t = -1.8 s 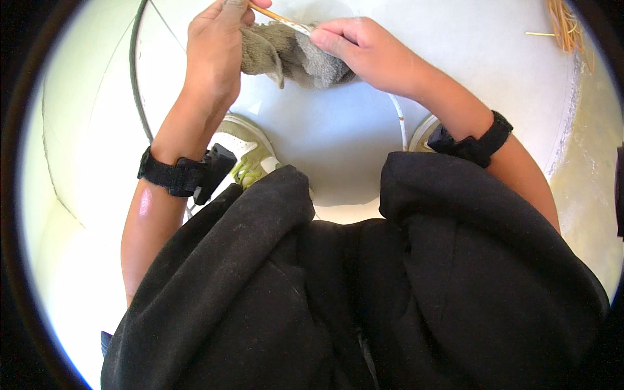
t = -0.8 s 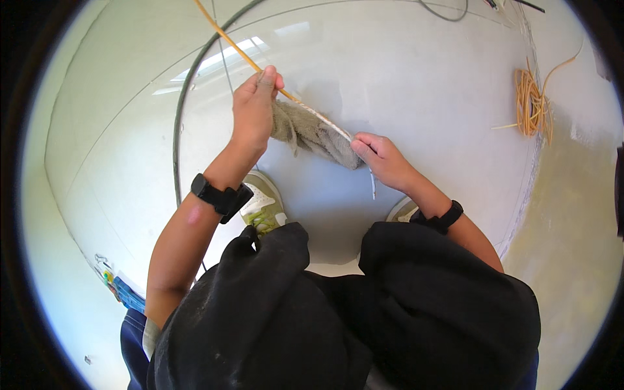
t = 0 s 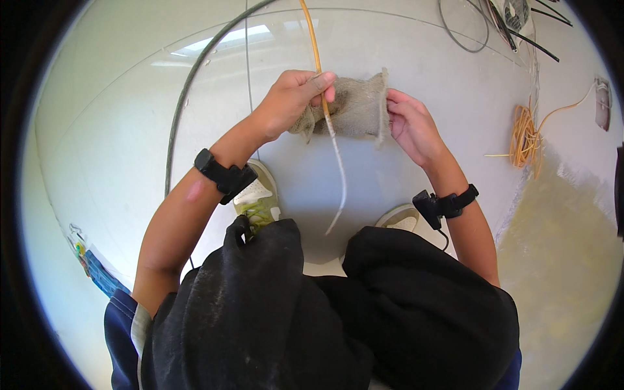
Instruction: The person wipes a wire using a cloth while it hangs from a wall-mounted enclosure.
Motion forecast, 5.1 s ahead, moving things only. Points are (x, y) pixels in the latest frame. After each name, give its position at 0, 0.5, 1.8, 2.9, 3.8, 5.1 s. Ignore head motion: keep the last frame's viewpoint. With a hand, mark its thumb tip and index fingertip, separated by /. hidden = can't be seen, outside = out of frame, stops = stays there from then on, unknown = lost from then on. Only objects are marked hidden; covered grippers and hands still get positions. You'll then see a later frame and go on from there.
grey cloth: (346, 106) (336, 124) (359, 147) (340, 118) (340, 100) (350, 116)
long orange wire: (323, 97) (340, 78) (348, 105) (332, 82) (358, 77) (354, 82)
left hand: (334, 75)/(331, 100) (354, 87)/(353, 100) (349, 75)/(348, 99) (331, 43)/(331, 66) (349, 51)/(354, 57) (358, 55)/(354, 69)
right hand: (387, 103)/(371, 94) (342, 115)/(329, 115) (388, 162)/(372, 167) (366, 128)/(349, 131) (365, 83)/(339, 92) (365, 112)/(346, 116)

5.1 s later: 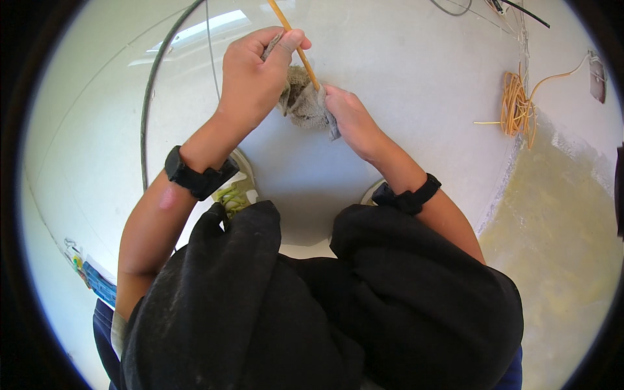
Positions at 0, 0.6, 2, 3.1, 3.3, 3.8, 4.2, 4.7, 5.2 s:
grey cloth: (306, 103) (308, 112) (328, 98) (314, 97) (310, 96) (320, 100) stops
long orange wire: (307, 66) (308, 80) (326, 70) (311, 72) (310, 76) (317, 80) (313, 80) (319, 75) (316, 79)
left hand: (303, 38)/(304, 53) (309, 59)/(312, 74) (314, 37)/(322, 44) (292, 40)/(301, 48) (281, 36)/(291, 43) (288, 40)/(297, 48) (283, 37)/(292, 44) (297, 39)/(308, 47) (278, 36)/(289, 43)
right hand: (324, 97)/(305, 103) (321, 98)/(306, 109) (338, 93)/(328, 103) (323, 91)/(320, 105) (330, 101)/(329, 113) (344, 110)/(342, 121) (340, 114)/(342, 123) (332, 105)/(333, 113) (347, 122)/(354, 129)

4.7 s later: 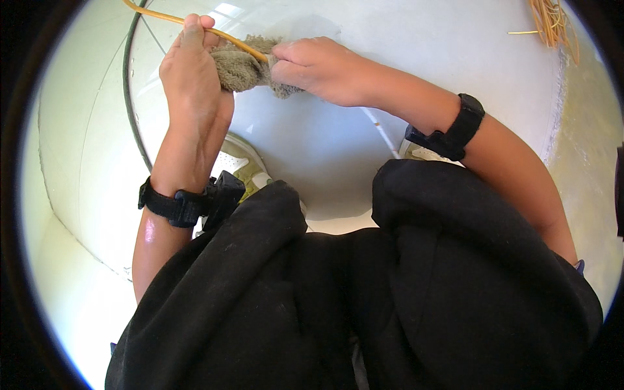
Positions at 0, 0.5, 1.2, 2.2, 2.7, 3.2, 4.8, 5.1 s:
grey cloth: (249, 70) (259, 71) (288, 86) (285, 93) (283, 91) (281, 76) (142, 43) (150, 42)
long orange wire: (242, 45) (243, 52) (253, 38) (267, 57) (256, 58) (215, 47) (161, 71) (175, 71)
left hand: (189, 25)/(209, 23) (172, 35)/(191, 33) (271, 37)/(289, 47) (238, 28)/(257, 45) (194, 33)/(213, 34) (173, 30)/(196, 42) (176, 117)/(186, 131) (188, 125)/(192, 136)
right hand: (278, 73)/(293, 80) (315, 84)/(333, 90) (290, 58)/(292, 84) (292, 70)/(303, 94) (337, 88)/(340, 105) (354, 62)/(345, 86) outside outside

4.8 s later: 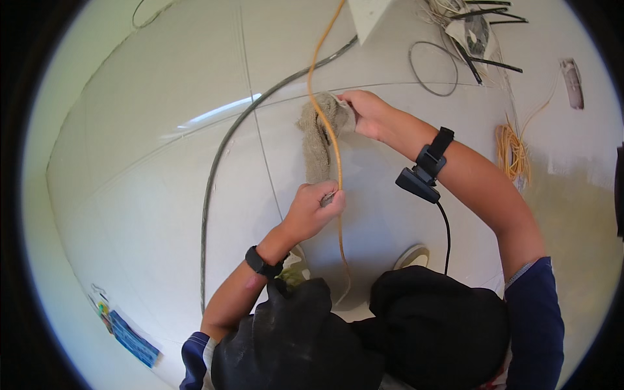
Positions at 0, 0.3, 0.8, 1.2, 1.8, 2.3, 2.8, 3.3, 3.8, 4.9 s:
grey cloth: (318, 132) (315, 132) (307, 149) (321, 155) (363, 132) (387, 129) (403, 130) (451, 171) (445, 170) (399, 197)
long orange wire: (338, 166) (344, 170) (345, 178) (361, 160) (407, 157) (392, 120) (410, 82) (452, 133) (443, 154) (412, 188)
left hand: (342, 196)/(336, 205) (342, 203)/(333, 209) (342, 222)/(331, 224) (293, 166)/(305, 174) (337, 113)/(341, 97) (378, 86)/(376, 92) (394, 89)/(390, 88) (449, 105)/(441, 106) (449, 143)/(438, 144) (412, 134)/(399, 129)
right hand: (337, 96)/(328, 97) (336, 101)/(324, 100) (317, 112)/(306, 119) (337, 115)/(327, 126) (397, 126)/(385, 140) (394, 130)/(387, 146) (419, 137)/(415, 153) (459, 187)/(451, 199) (450, 178)/(436, 179) (414, 230)/(402, 236)

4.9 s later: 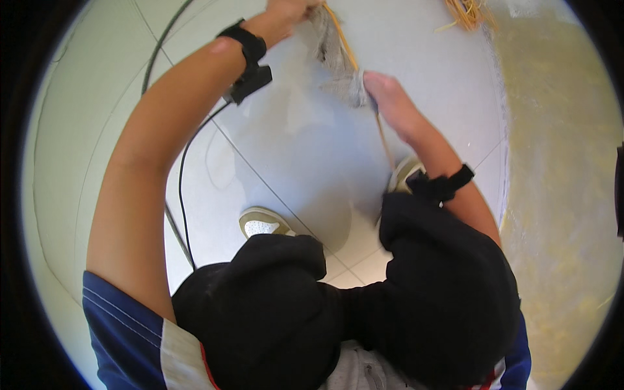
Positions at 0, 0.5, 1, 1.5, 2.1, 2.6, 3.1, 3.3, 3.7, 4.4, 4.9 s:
grey cloth: (336, 60) (387, 100) (385, 93) (393, 92) (400, 99) (420, 77) (424, 83) (413, 76) (417, 90) (436, 85) (418, 106)
long orange wire: (346, 45) (389, 79) (376, 61) (391, 66) (395, 49) (414, 28) (412, 35) (402, 24) (409, 42) (414, 58) (394, 16)
left hand: (325, 3)/(312, 6) (390, 61)/(365, 49) (361, 22)/(343, 24) (392, 41)/(362, 31) (403, 61)/(386, 61) (422, 53)/(400, 36) (428, 70)/(413, 62) (404, 37)/(385, 32) (422, 72)/(403, 58) (468, 61)/(463, 56) (416, 90)/(423, 71)
right hand: (366, 81)/(357, 95) (400, 94)/(381, 104) (406, 117)/(398, 132) (408, 96)/(396, 102) (409, 99)/(392, 100) (429, 81)/(419, 86) (428, 85)/(420, 92) (426, 85)/(419, 92) (426, 83)/(411, 88) (427, 87)/(411, 89) (421, 94)/(402, 96)

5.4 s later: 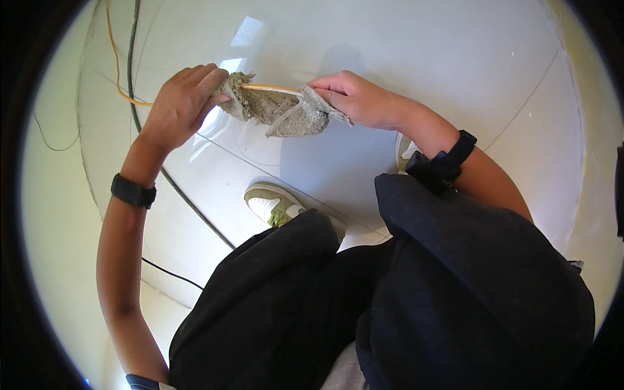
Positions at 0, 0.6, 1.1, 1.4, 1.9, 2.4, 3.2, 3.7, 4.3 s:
grey cloth: (276, 107) (298, 108) (277, 115) (285, 104) (289, 113) (277, 110) (281, 105) (290, 99) (311, 100)
long orange wire: (148, 104) (166, 110) (153, 133) (149, 131) (158, 117) (140, 133) (147, 136) stops
left hand: (229, 96)/(221, 76) (258, 98)/(258, 86) (262, 105)/(242, 104) (250, 104)/(230, 105) (261, 107)/(249, 100) (227, 116)/(215, 108) (244, 108)/(225, 105) (249, 104)/(233, 98) (278, 93)/(275, 83)
right hand: (312, 97)/(298, 103) (296, 83)/(303, 95) (300, 99)/(309, 96) (318, 88)/(332, 86) (289, 96)/(304, 97) (305, 90)/(320, 91) (311, 85)/(321, 89) (322, 80)/(332, 83) (317, 85)/(326, 89)

